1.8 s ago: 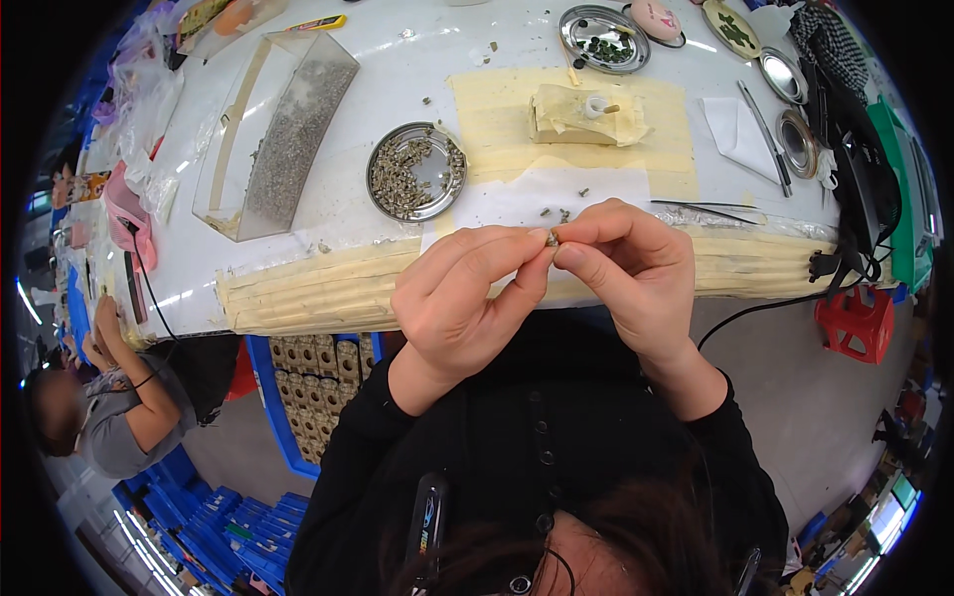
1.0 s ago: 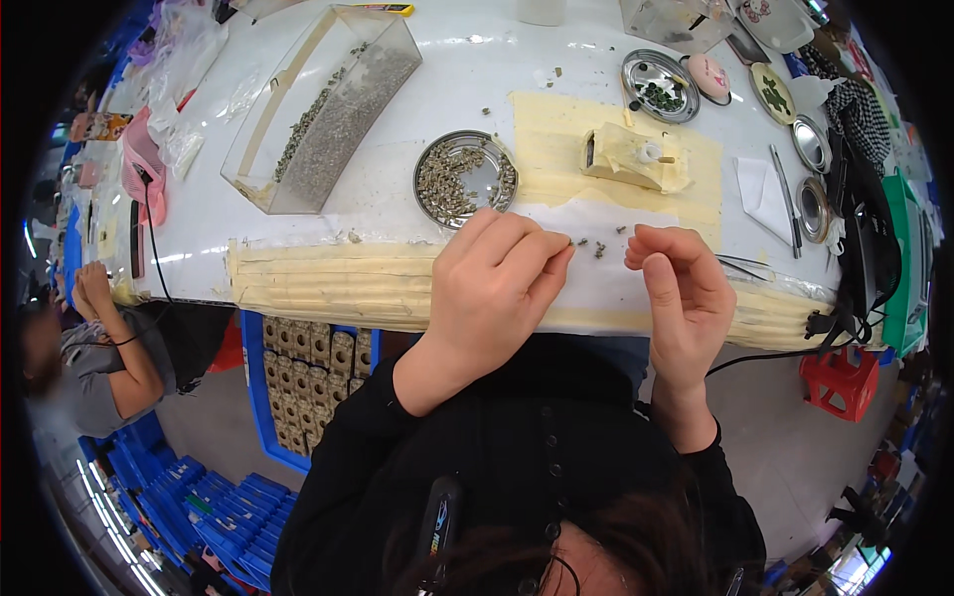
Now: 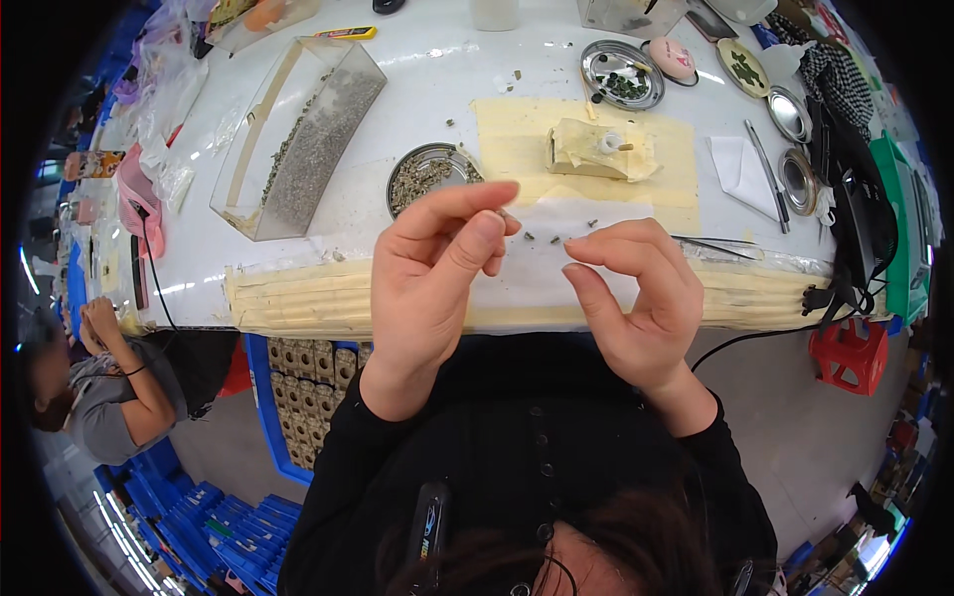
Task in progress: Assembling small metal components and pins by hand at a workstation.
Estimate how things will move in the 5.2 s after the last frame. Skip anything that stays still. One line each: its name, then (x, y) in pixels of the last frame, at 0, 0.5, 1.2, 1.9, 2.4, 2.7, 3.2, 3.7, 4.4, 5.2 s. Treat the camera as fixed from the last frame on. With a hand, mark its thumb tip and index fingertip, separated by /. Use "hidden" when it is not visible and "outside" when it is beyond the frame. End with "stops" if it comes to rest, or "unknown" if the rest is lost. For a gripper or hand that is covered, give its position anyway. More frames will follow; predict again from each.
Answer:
small metal component: (501, 215) (547, 259) (558, 283) (556, 273) (557, 279) (556, 280) (560, 274) (558, 259) (564, 229) (575, 243)
needle applicator with tan handle: (625, 148) (625, 148) (625, 148) (625, 148) (625, 148) (625, 148) (625, 148) (625, 148) (624, 140) (663, 234)
left hand: (492, 217)/(500, 202) (528, 265)/(535, 243) (553, 304)/(555, 270) (548, 284)/(548, 261) (543, 285)/(548, 259) (542, 289)/(548, 268) (542, 279)/(546, 261) (543, 269)/(547, 250) (545, 239)/(546, 220) (551, 251)/(554, 232)
right hand: (570, 267)/(578, 248) (558, 265)/(575, 254) (560, 288)/(555, 280) (562, 281)/(568, 276) (567, 284)/(575, 282) (569, 280)/(579, 278) (569, 280)/(581, 271) (579, 262)/(579, 255) (634, 156)/(643, 142) (691, 233)/(668, 212)

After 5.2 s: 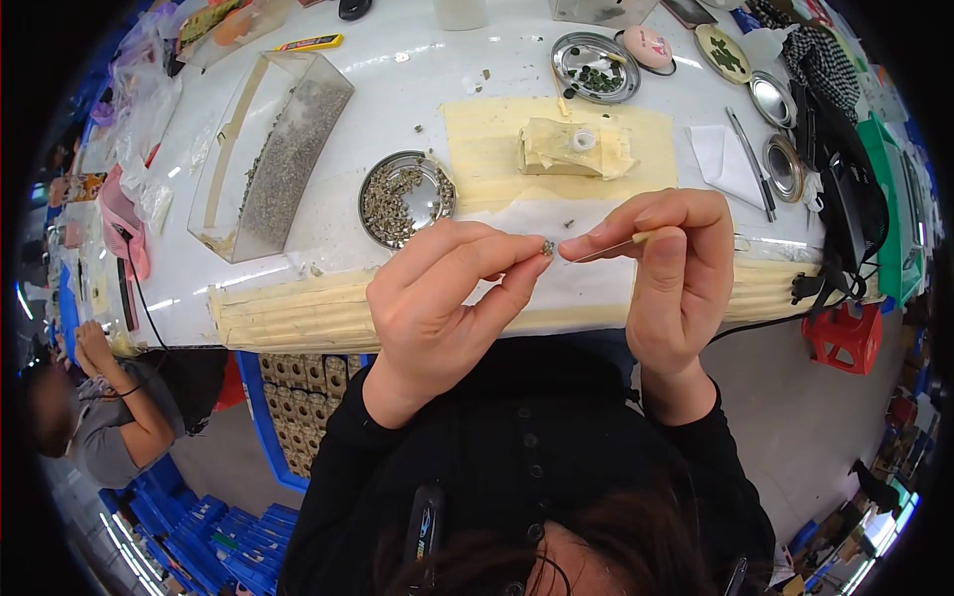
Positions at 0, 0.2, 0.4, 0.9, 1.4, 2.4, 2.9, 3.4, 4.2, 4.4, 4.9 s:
small metal component: (549, 247) (548, 251) (547, 254) (548, 258) (544, 256) (544, 256) (544, 262) (504, 248) (494, 237) (497, 238) (531, 255)
needle applicator with tan handle: (637, 238) (632, 241) (632, 245) (633, 242) (632, 238) (628, 231) (629, 227) (621, 131) (596, 138) stops
right hand: (667, 235)/(643, 212) (662, 238)/(639, 215) (662, 240)/(638, 220) (670, 235)/(635, 214) (663, 233)/(635, 214) (658, 225)/(630, 211) (661, 218)/(626, 209) (625, 128)/(640, 127) (606, 141)/(618, 131) (605, 162)/(615, 140) (548, 256)/(545, 238)

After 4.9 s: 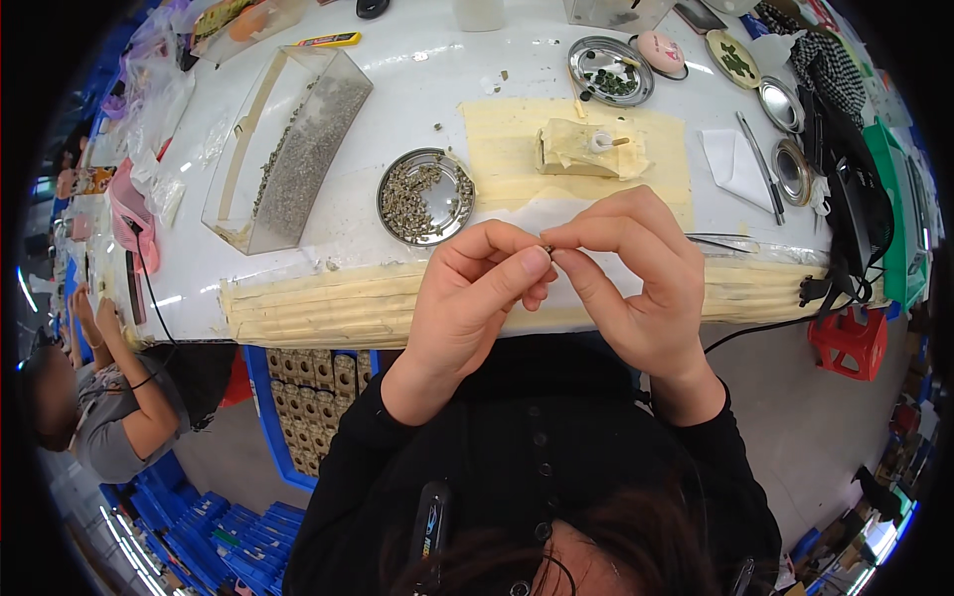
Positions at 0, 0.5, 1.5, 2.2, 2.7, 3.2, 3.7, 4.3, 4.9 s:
left hand: (527, 255)/(539, 254) (539, 276)/(537, 253) (534, 274)/(536, 255) (535, 276)/(538, 250) (540, 276)/(538, 258) (535, 277)/(528, 260) (545, 287)/(541, 269) (436, 213)/(433, 199) (457, 232)/(463, 226)

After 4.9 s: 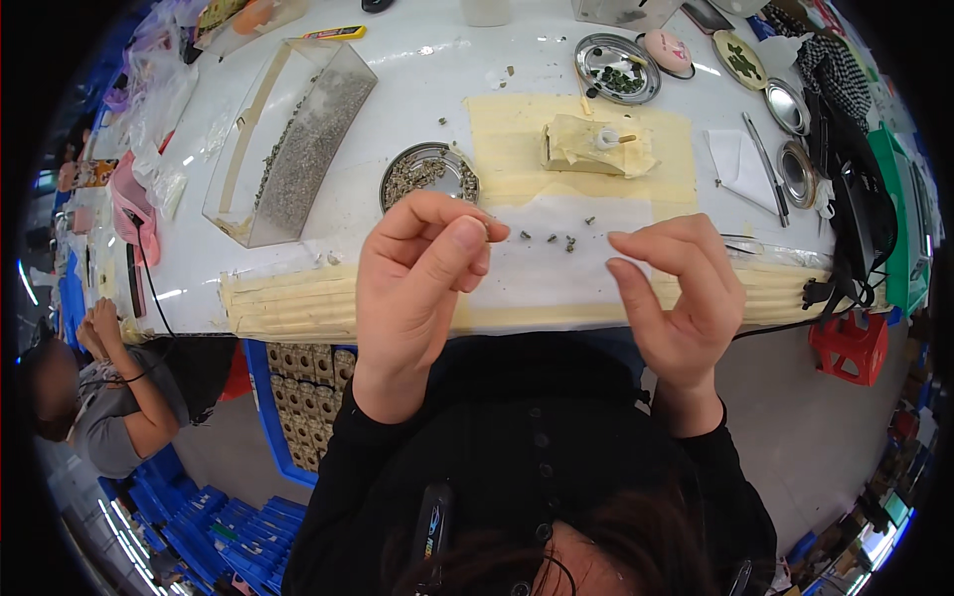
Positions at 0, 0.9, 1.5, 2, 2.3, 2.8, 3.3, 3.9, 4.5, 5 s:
small metal component: hidden (541, 246) (546, 250) (547, 252) (549, 261) (553, 262) (551, 263) (550, 279) (550, 268) (553, 268)
left hand: (464, 226)/(470, 220) (523, 250)/(539, 231) (530, 264)/(534, 240) (536, 272)/(538, 239) (541, 275)/(539, 243) (535, 279)/(538, 252) (528, 278)/(534, 253) (535, 287)/(540, 257) (526, 277)/(530, 255) (533, 276)/(541, 251)
right hand: (610, 261)/(623, 241) (555, 253)/(563, 243) (557, 255)/(571, 247) (559, 257)/(563, 248) (557, 262)/(564, 252) (558, 268)/(559, 256) (553, 271)/(554, 259) (556, 279)/(549, 274) (567, 267)/(554, 263) (566, 262)/(551, 265)

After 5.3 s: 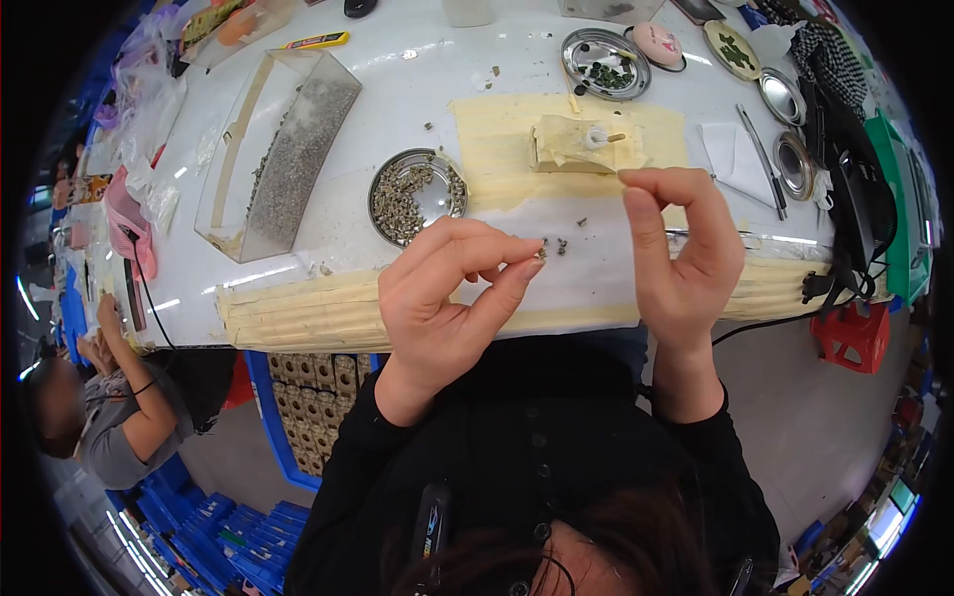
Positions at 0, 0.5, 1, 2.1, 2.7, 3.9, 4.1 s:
small metal component: (541, 253) (538, 246) (550, 261) (549, 263) (547, 263) (547, 278) (543, 259)
needle applicator with tan handle: (614, 137) (653, 147) (629, 253) (621, 257) (642, 243) (616, 134) (616, 134)
right hand: (622, 194)/(631, 180) (655, 157)/(672, 150) (645, 257)/(637, 226) (631, 260)/(633, 235) (664, 239)/(659, 214) (550, 267)/(545, 269) (547, 257)/(557, 254)

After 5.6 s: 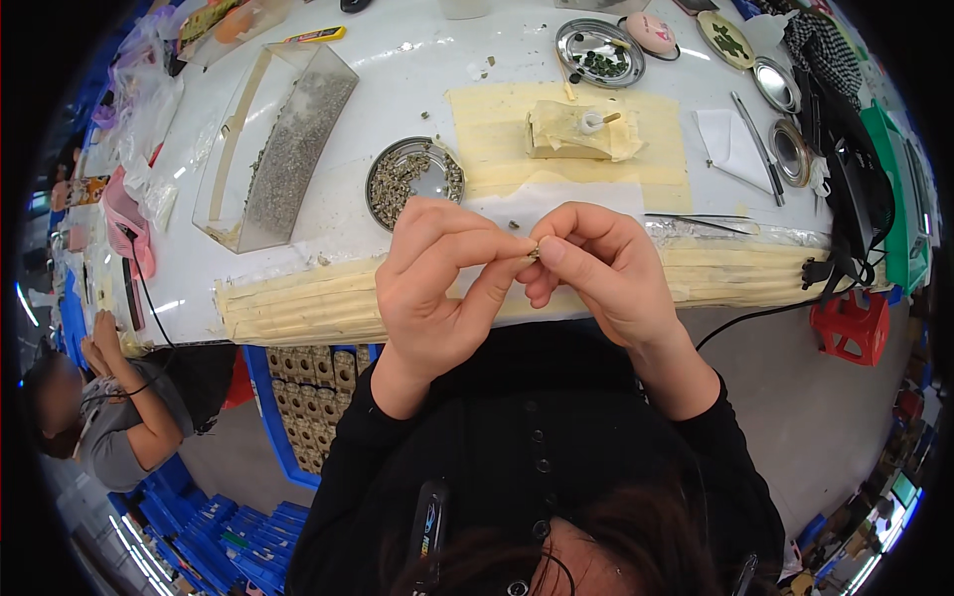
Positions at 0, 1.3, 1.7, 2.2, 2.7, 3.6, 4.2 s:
left hand: (520, 257)/(519, 241) (505, 243)/(514, 241) (533, 272)/(528, 258) (507, 250)/(516, 244) (510, 256)/(520, 249) stops
right hand: (549, 240)/(528, 249) (546, 254)/(546, 233) (551, 253)/(529, 257) (546, 253)/(553, 240) (553, 246)/(535, 245) (542, 257)/(550, 246) (536, 255)/(545, 255)

